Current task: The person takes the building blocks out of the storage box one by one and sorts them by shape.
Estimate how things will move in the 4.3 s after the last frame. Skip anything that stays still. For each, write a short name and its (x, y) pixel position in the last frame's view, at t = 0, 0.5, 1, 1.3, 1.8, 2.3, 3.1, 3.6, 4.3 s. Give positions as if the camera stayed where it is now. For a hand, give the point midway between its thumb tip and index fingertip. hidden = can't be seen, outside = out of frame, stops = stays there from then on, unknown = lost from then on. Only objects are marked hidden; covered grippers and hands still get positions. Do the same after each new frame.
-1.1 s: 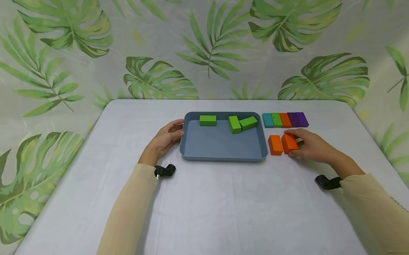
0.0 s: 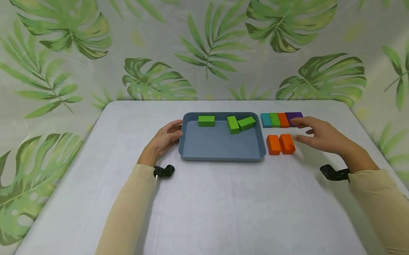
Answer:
right hand: (294, 130) (280, 125) (251, 122) (231, 122) (210, 126) (208, 124) (203, 123) stops

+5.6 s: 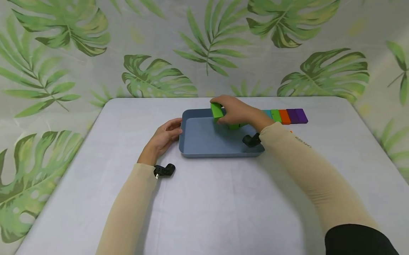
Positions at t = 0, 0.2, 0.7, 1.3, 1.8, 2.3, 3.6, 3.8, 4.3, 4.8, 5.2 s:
green rectangular block: (217, 111) (231, 109) (270, 105) (304, 118) (318, 126) (309, 131) (301, 139) stops
right hand: (217, 112) (230, 108) (269, 106) (302, 119) (315, 127) (308, 131) (299, 139) (299, 140) (299, 141) (300, 138) (304, 126)

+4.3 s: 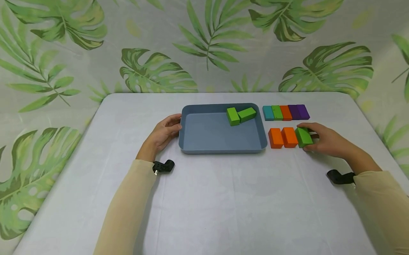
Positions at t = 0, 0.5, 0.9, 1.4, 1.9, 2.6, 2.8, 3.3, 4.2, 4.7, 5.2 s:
right hand: (301, 138) (302, 135) (306, 123) (284, 111) (255, 109) (233, 116) (233, 116) (231, 118) (230, 112) stops

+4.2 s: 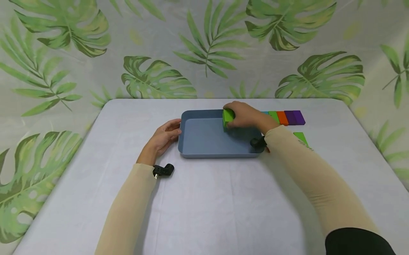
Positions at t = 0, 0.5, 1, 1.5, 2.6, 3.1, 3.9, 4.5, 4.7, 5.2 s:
green rectangular block: (228, 118) (229, 117) (232, 116) (253, 112) (321, 128) (320, 140) (314, 140) stops
right hand: (228, 117) (228, 119) (230, 117) (253, 112) (317, 129) (317, 140) (311, 140) (313, 135) (314, 127) (279, 110)

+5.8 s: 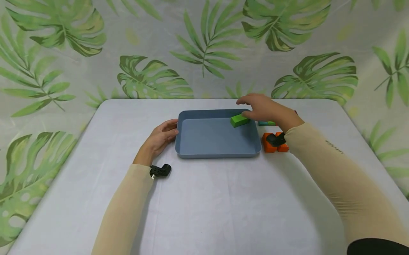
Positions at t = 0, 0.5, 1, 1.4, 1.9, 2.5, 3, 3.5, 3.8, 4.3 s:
green rectangular block: (240, 120) (235, 122) (233, 122) (237, 121) (236, 123) (235, 123) (234, 115) (243, 111) (256, 108) (284, 104)
right hand: (241, 109) (239, 119) (233, 122) (237, 119) (236, 121) (235, 122) (235, 114) (244, 111) (257, 108) (283, 105)

